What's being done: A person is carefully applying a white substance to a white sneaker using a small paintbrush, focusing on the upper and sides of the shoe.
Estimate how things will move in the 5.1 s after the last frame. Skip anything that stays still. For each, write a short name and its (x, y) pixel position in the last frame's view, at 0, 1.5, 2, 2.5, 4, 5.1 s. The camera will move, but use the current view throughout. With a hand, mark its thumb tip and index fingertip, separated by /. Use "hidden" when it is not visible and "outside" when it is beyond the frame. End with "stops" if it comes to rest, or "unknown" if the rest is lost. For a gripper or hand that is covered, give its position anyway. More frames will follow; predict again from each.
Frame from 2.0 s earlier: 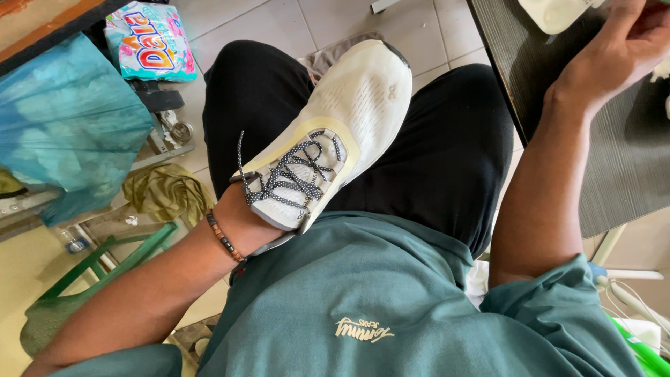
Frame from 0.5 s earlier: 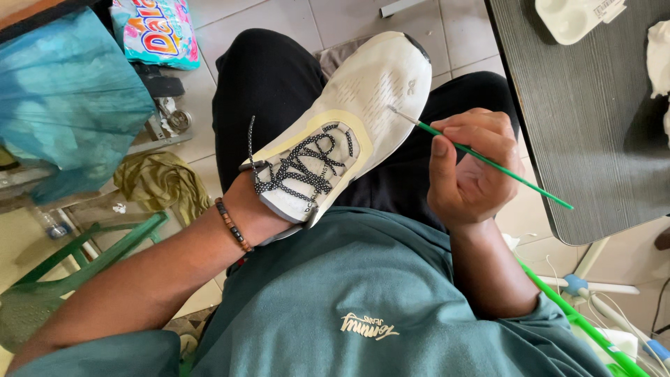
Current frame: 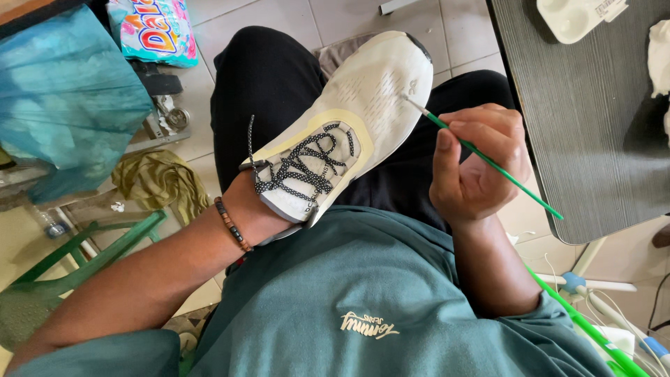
white sneaker with black speckled laces: (341, 136) (339, 137) (342, 134) (349, 142) (353, 144) (350, 160)
thin green paintbrush: (482, 156) hidden hidden hidden (528, 82) (450, 26)
left hand: (323, 179)/(330, 142) (318, 170)/(330, 146) (324, 171)/(334, 142) (330, 189)/(337, 149) (308, 165)/(341, 145) (300, 169)/(335, 158)
right hand: (440, 138)/(452, 134) outside/(652, 42) (663, 8)/(630, 28) unknown

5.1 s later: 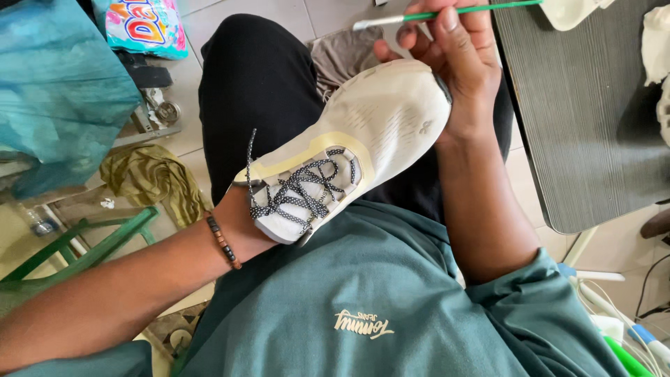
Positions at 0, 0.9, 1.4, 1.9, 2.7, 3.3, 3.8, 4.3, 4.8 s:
white sneaker with black speckled laces: (345, 152) (338, 162) (387, 143) (398, 146) (414, 133) (420, 100) (437, 98) (441, 96) (437, 106)
thin green paintbrush: (448, 13) (436, 46) (491, 28) (486, 21) outside hidden hidden outside (606, 142)
left hand: (295, 162)/(331, 150) (327, 163)/(335, 168) (318, 221)/(343, 203) (370, 182)/(373, 162) (385, 190)/(360, 181) (395, 163)/(370, 152) (414, 153)/(391, 143) (418, 153)/(398, 140) (411, 156)/(389, 158)
right hand: (447, 20)/(438, 15) (432, 57)/(427, 56) (489, 38)/(486, 38) (485, 26)/(481, 25) (522, 2)/(514, 1) outside outside outside (600, 132)/(601, 133)

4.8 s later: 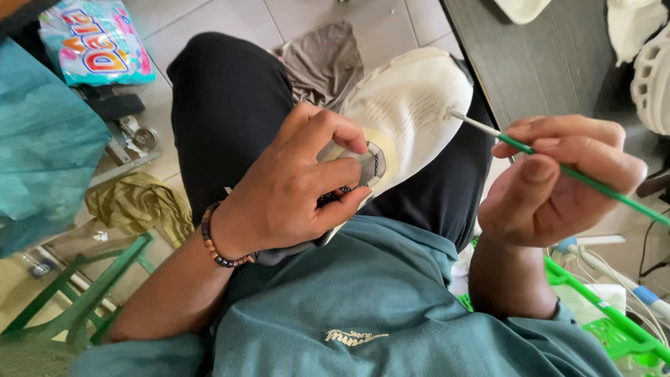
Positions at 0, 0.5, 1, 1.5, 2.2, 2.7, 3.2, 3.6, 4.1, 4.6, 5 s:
white sneaker with black speckled laces: (387, 136) (380, 150) (358, 155) (358, 129) (386, 182) (383, 199) (384, 193) (396, 198) (357, 228) (340, 222) (340, 195)
thin green paintbrush: (560, 168) (520, 224) (594, 157) (578, 165) (503, 52) (466, 61) (452, 49) (441, 40) (556, 69) (474, 78) (525, 25)
left hand: (367, 190)/(345, 196) (355, 195)/(348, 209) (350, 203)/(330, 223) (327, 212)/(338, 189) (305, 263)/(285, 272) (331, 284)/(309, 220) (326, 229)/(312, 165) (322, 221)/(320, 178) (316, 273)/(298, 204) (307, 257)/(291, 164) (301, 217)/(304, 135)
right hand: (551, 161)/(556, 154) (497, 207)/(508, 204) (639, 210)/(606, 175) (624, 200)/(599, 173) (579, 50)/(578, 47) (539, 39)/(525, 48) (509, 35)/(507, 61) (484, 41)/(489, 41) (591, 79)/(575, 62) (501, 81)/(489, 76) (558, 30)/(560, 11)

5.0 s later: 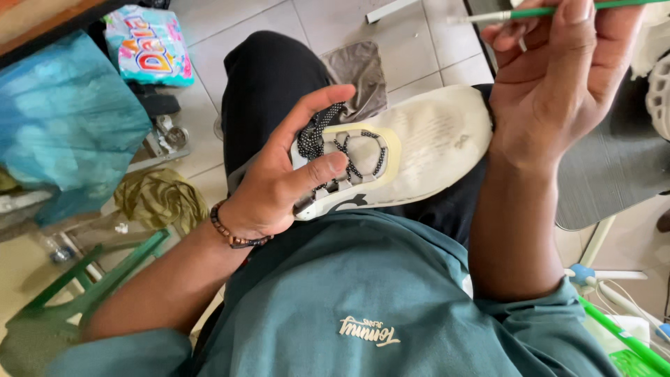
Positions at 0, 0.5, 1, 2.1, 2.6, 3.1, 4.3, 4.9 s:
white sneaker with black speckled laces: (377, 155) (383, 134) (384, 130) (384, 130) (381, 125) (402, 120) (397, 100) (391, 107)
thin green paintbrush: (550, 10) (551, 152) (528, 155) (529, 156) (525, 184) hidden (581, 80) (550, 90)
left hand: (346, 164)/(350, 100) (350, 150)/(355, 91) (321, 149)/(359, 93) (319, 152)/(362, 98) (319, 146)/(359, 93) (321, 137)/(359, 87) (324, 121)/(356, 68) (316, 129)/(351, 71)
right hand: (579, 13)/outside (539, 147)/(548, 142) (512, 147)/(526, 151) (499, 138)/(501, 146) (479, 146)/(486, 144) (665, 25)/(664, 27) (544, 76)/(542, 82) (505, 88)/(506, 93)

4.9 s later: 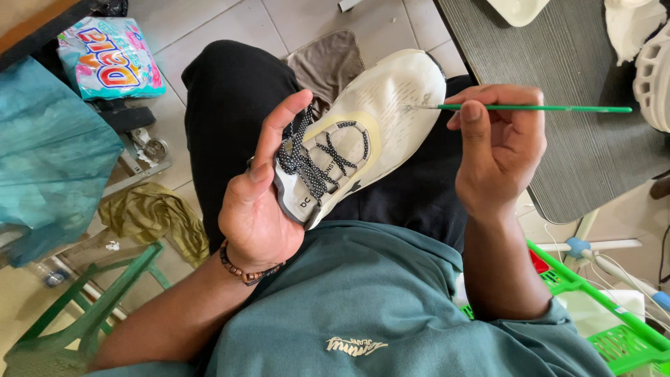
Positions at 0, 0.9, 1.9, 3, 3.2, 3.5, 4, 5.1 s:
thin green paintbrush: (521, 107) (506, 126) hidden (616, 16) (553, 96) (518, 135) (502, 136) (493, 132)
left hand: (268, 177)/(307, 98) (267, 172)/(305, 96) (265, 167)/(307, 95) (263, 159)/(304, 88) (265, 160)/(305, 88) (264, 162)/(304, 90) stops
right hand: (473, 106)/(476, 110) (459, 120)/(463, 120) (636, 5)/outside (639, 28)/(636, 19) (552, 92)/(562, 94) (477, 125)/(489, 125) (460, 124)/(470, 126) (449, 133)/(462, 132)

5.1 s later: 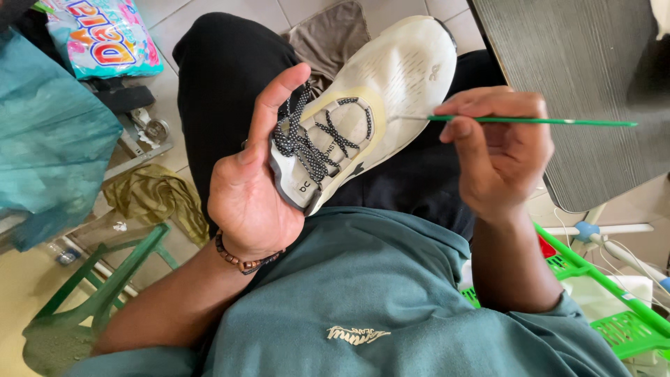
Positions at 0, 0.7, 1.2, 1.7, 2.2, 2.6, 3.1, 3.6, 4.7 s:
white sneaker with black speckled laces: (358, 115) (356, 116) (353, 113) (358, 111) (357, 108) (346, 107) (342, 110) stops
thin green paintbrush: (515, 120) (499, 150) (586, 67) (574, 75) (562, 83) (553, 88) (501, 125) (494, 125) (489, 128)
left hand: (254, 158)/(304, 73) (252, 160)/(299, 73) (245, 159)/(296, 71) (247, 155)/(295, 70) (247, 149)/(293, 66) (224, 146)/(284, 61) (218, 152)/(280, 64) stops
right hand: (465, 121)/(480, 120) (448, 142)/(458, 142) (630, 66)/(621, 73) outside outside (578, 88)/(577, 98) (475, 125)/(486, 125) (464, 123)/(477, 124) (458, 121)/(472, 124)

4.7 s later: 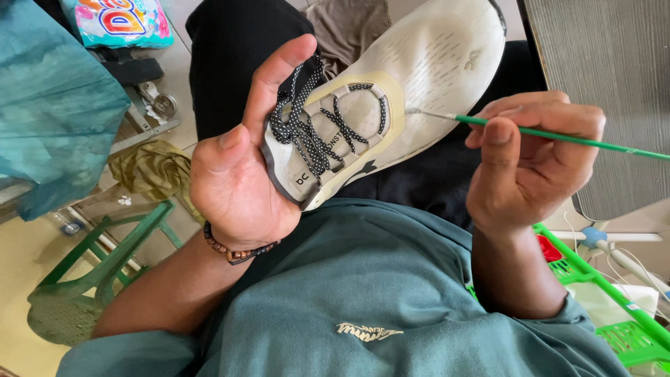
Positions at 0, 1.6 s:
thin green paintbrush: (540, 133) (542, 119)
right hand: (507, 123)/(519, 127) (517, 111)/(531, 113)

